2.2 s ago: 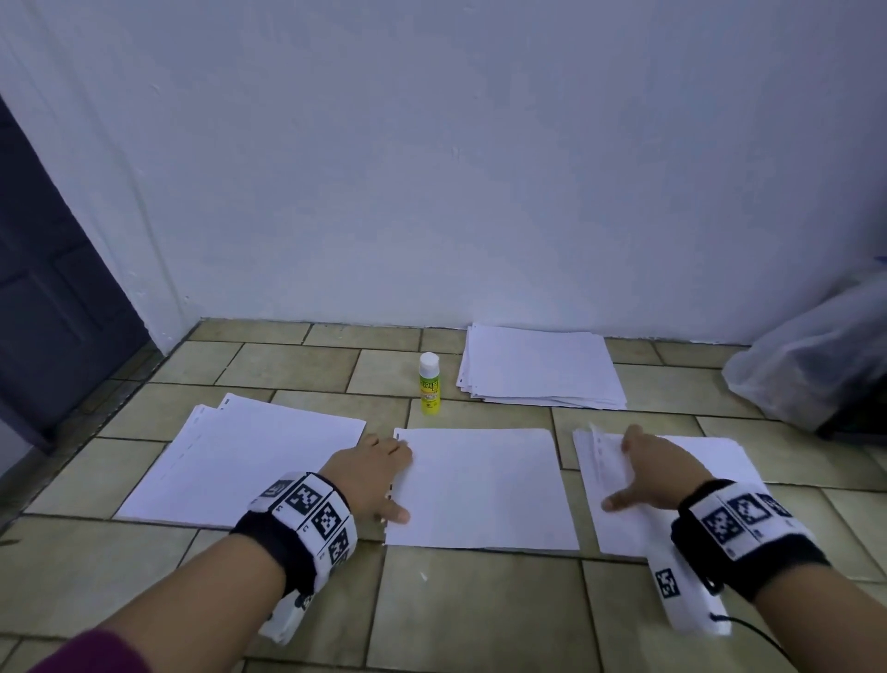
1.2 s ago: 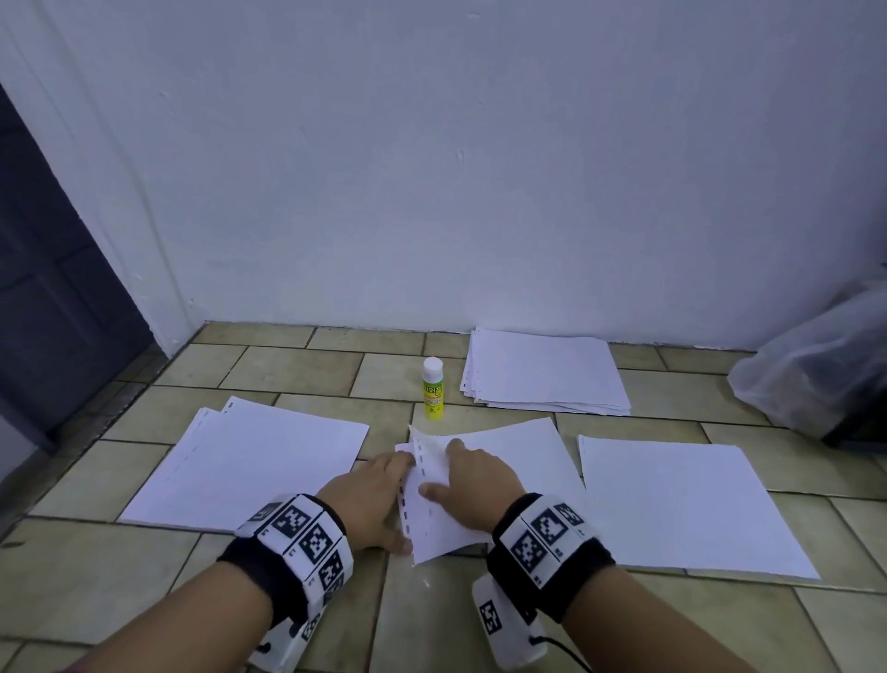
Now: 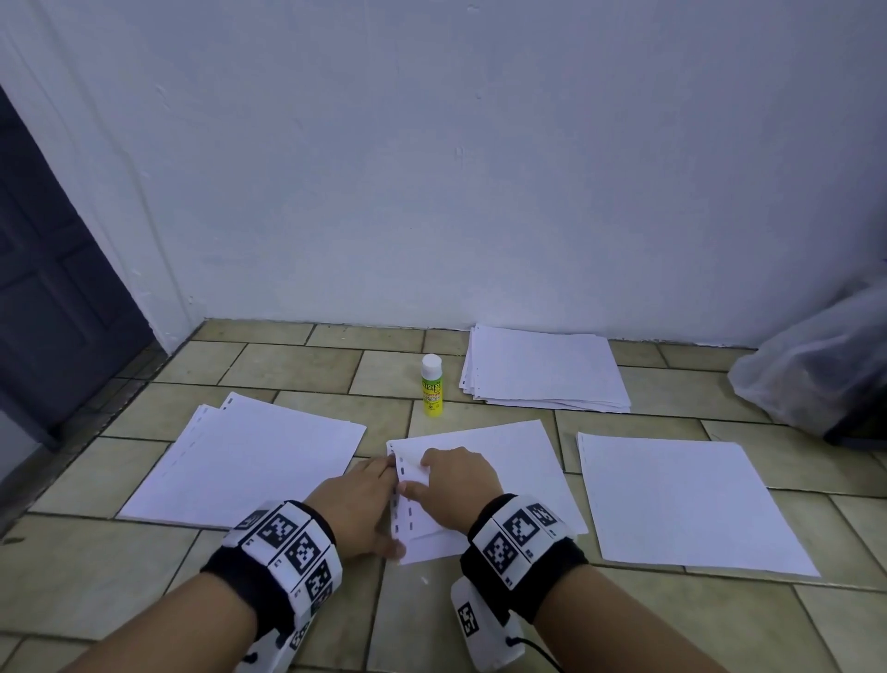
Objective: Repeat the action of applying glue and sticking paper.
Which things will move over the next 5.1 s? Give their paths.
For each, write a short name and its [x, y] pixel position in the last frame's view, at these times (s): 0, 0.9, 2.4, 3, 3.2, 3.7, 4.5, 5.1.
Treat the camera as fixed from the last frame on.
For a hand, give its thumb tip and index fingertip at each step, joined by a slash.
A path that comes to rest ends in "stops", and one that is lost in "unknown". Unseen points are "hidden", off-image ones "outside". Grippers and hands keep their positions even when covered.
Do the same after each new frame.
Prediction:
white perforated paper sheet: [484, 482] [483, 488] [463, 528] [467, 524] [473, 504] [469, 490] [470, 517] [471, 521]
left hand: [411, 548]/[411, 460] [387, 531]/[386, 460] [418, 515]/[407, 443] [426, 504]/[389, 460] [418, 524]/[422, 461] [419, 518]/[407, 441] [442, 534]/[440, 467] [450, 552]/[428, 481]
right hand: [400, 480]/[429, 461] [429, 486]/[418, 456] [418, 518]/[414, 452] [459, 499]/[472, 461] [445, 498]/[446, 478] [450, 490]/[440, 437] [444, 517]/[444, 451] [472, 527]/[509, 460]

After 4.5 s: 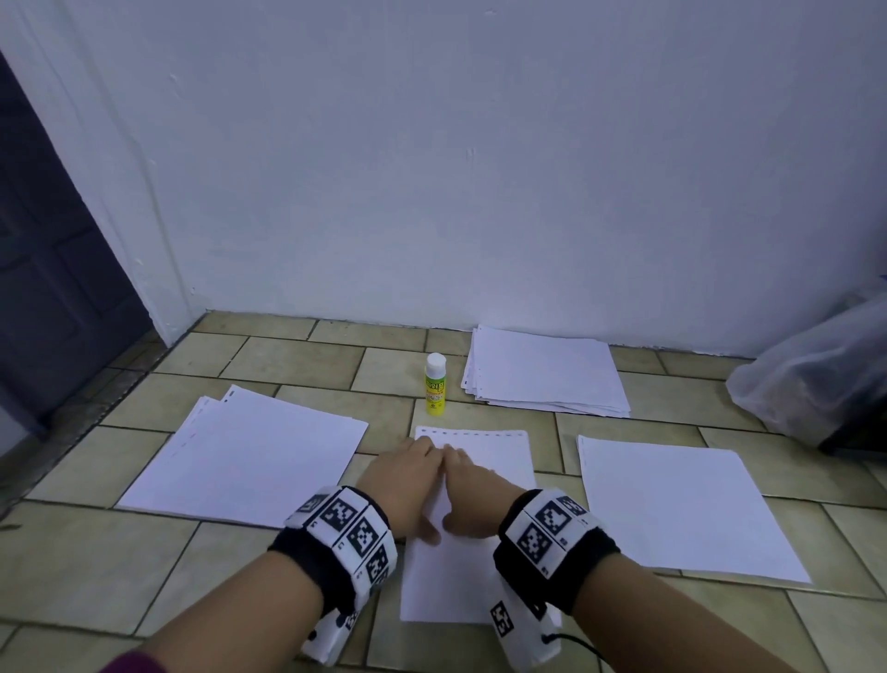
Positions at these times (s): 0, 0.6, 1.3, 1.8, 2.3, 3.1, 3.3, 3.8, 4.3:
white perforated paper sheet: [471, 516] [472, 520] [465, 502] [504, 476] [577, 374] [544, 369] stops
left hand: [442, 532]/[441, 465] [450, 550]/[429, 479] [430, 517]/[409, 439] [433, 500]/[407, 434] [442, 522]/[407, 437] [441, 522]/[406, 438] [442, 520]/[407, 436] [350, 490]/[307, 440] [324, 494]/[304, 424]
right hand: [444, 515]/[446, 450] [473, 526]/[510, 461] [489, 539]/[520, 440] [564, 493]/[539, 450] [642, 386]/[615, 373] [566, 384]/[575, 359] [571, 438]/[584, 379] [577, 521]/[592, 438] [582, 534]/[589, 473]

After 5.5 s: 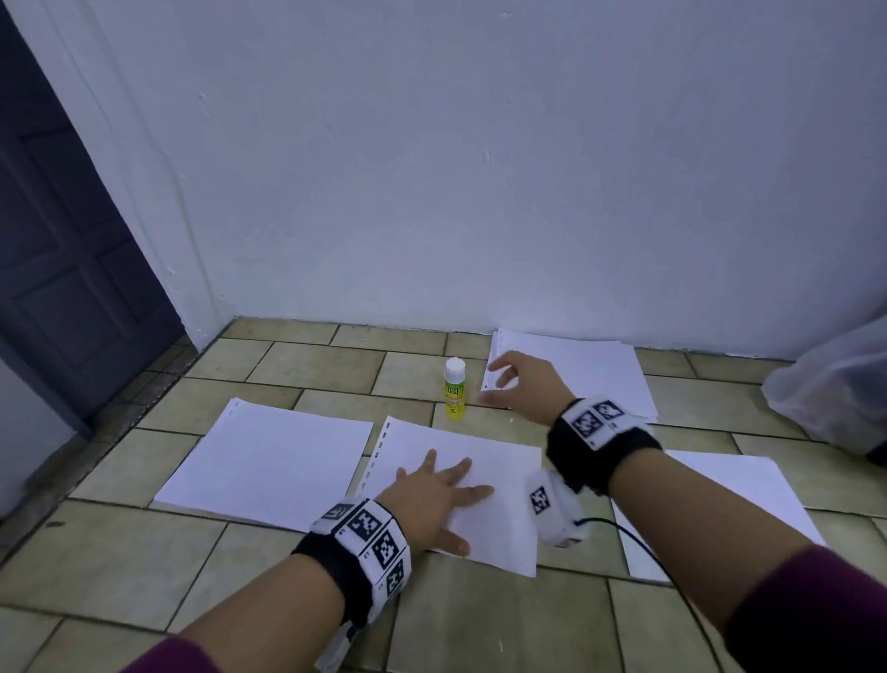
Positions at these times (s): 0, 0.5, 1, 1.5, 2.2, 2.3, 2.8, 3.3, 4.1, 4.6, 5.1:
yellow glue stick: [455, 389] [508, 373] [542, 398] [559, 458] [551, 405] [534, 397] [497, 397] [593, 468] [536, 405] [553, 443] [573, 415]
white perforated paper sheet: [450, 491] [455, 491] [474, 492] [476, 494] [502, 476] [502, 477] [502, 493] [500, 495] [474, 496] [470, 495] [481, 525]
left hand: [466, 551]/[491, 487] [480, 549]/[496, 478] [498, 529]/[510, 463] [495, 526]/[510, 465] [491, 518]/[463, 455] [490, 523]/[462, 460] [467, 539]/[460, 465] [468, 537]/[491, 460] [478, 508]/[474, 450] [481, 507]/[474, 453] [483, 516]/[478, 466]
right hand: [475, 397]/[489, 371] [500, 379]/[510, 377] [530, 408]/[540, 384] [555, 475]/[551, 444] [547, 408]/[559, 399] [531, 401]/[540, 391] [497, 404]/[492, 386] [594, 478]/[579, 461] [534, 409]/[534, 391] [553, 449]/[544, 428] [573, 415]/[576, 400]

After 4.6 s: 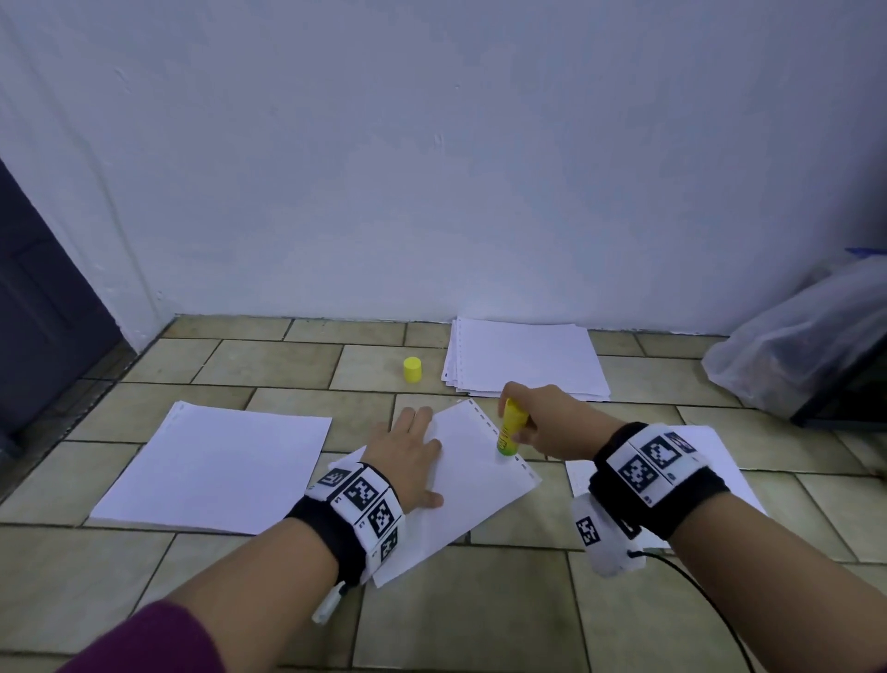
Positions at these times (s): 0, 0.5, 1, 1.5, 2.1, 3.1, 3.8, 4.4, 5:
yellow glue stick: [513, 426] [530, 398] [458, 395] [521, 479] [497, 360] [437, 375] stops
white perforated paper sheet: [434, 483] [445, 512] [448, 513] [450, 511] [468, 488] [463, 474] [468, 484] stops
white perforated paper sheet: [667, 486] [667, 486] [667, 486] [667, 486] [667, 486] [667, 486] [665, 484] [596, 484] [518, 494]
white perforated paper sheet: hidden hidden hidden hidden hidden hidden hidden [620, 475] [582, 469]
left hand: [445, 494]/[436, 441] [447, 503]/[441, 454] [439, 521]/[429, 441] [440, 520]/[431, 440] [422, 489]/[419, 448] [407, 490]/[403, 439] [414, 496]/[412, 436] [411, 519]/[412, 443] [407, 513]/[434, 461]
right hand: [513, 431]/[503, 412] [531, 397]/[532, 383] [459, 404]/[452, 384] [528, 485]/[506, 472] [499, 352]/[485, 361] [516, 392]/[526, 373] [607, 477]/[619, 468] [529, 459]/[540, 466] [550, 427]/[558, 414]

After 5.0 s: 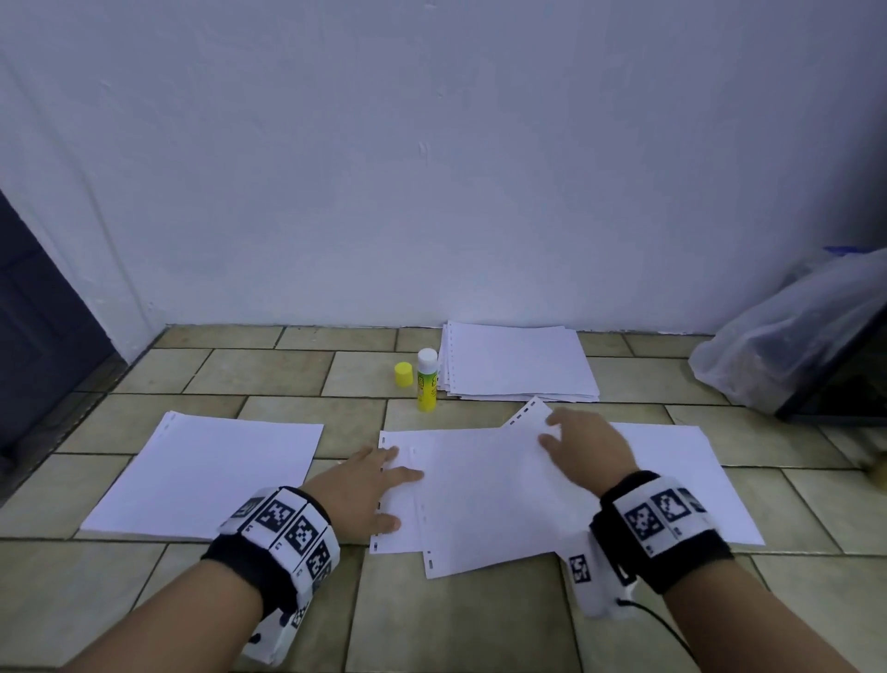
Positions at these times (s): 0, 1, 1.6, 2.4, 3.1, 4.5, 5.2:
white perforated paper sheet: [509, 495] [486, 491] [484, 488] [454, 481] [461, 476] [455, 479] [452, 478]
white perforated paper sheet: [571, 469] [635, 479] stops
left hand: [399, 517]/[425, 465] [404, 523]/[411, 452] [385, 531]/[388, 449] [379, 537]/[384, 463] [379, 535]/[382, 451] [373, 545]/[368, 454] [377, 541]/[375, 449]
right hand: [539, 429]/[548, 416] [654, 418]/[646, 404] [458, 511]/[484, 464] [407, 489]/[432, 464] [419, 478]/[449, 457] [410, 485]/[434, 459] [405, 504]/[433, 460]

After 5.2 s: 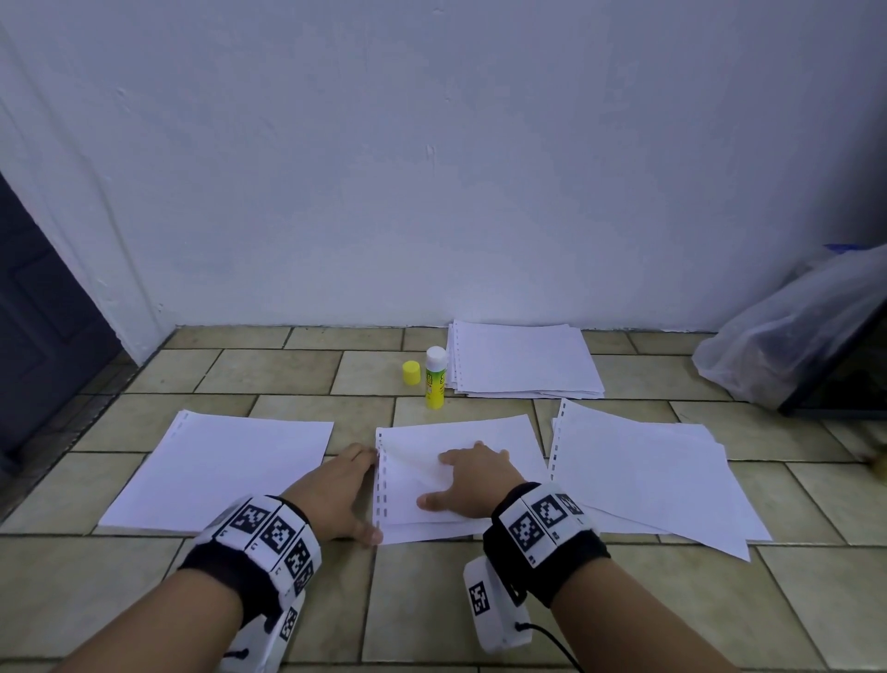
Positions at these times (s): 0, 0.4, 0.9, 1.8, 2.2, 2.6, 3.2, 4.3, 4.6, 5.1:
white perforated paper sheet: [463, 472] [464, 476] [464, 479] [454, 499] [452, 513] [455, 511] [449, 533] [443, 492] [440, 525] [442, 524]
left hand: [389, 535]/[385, 445] [379, 554]/[387, 460] [395, 512]/[393, 430] [413, 484]/[383, 449] [404, 491]/[420, 460] [412, 519]/[397, 434] [405, 484]/[389, 446] [389, 494]/[373, 445] [416, 501]/[419, 467] [404, 499]/[400, 443]
right hand: [416, 498]/[442, 456] [410, 504]/[444, 457] [444, 507]/[449, 454] [496, 490]/[505, 441] [435, 503]/[456, 458] [417, 509]/[399, 439] [453, 503]/[447, 457] [468, 483]/[483, 446] [461, 478]/[465, 484] [453, 481]/[434, 443]

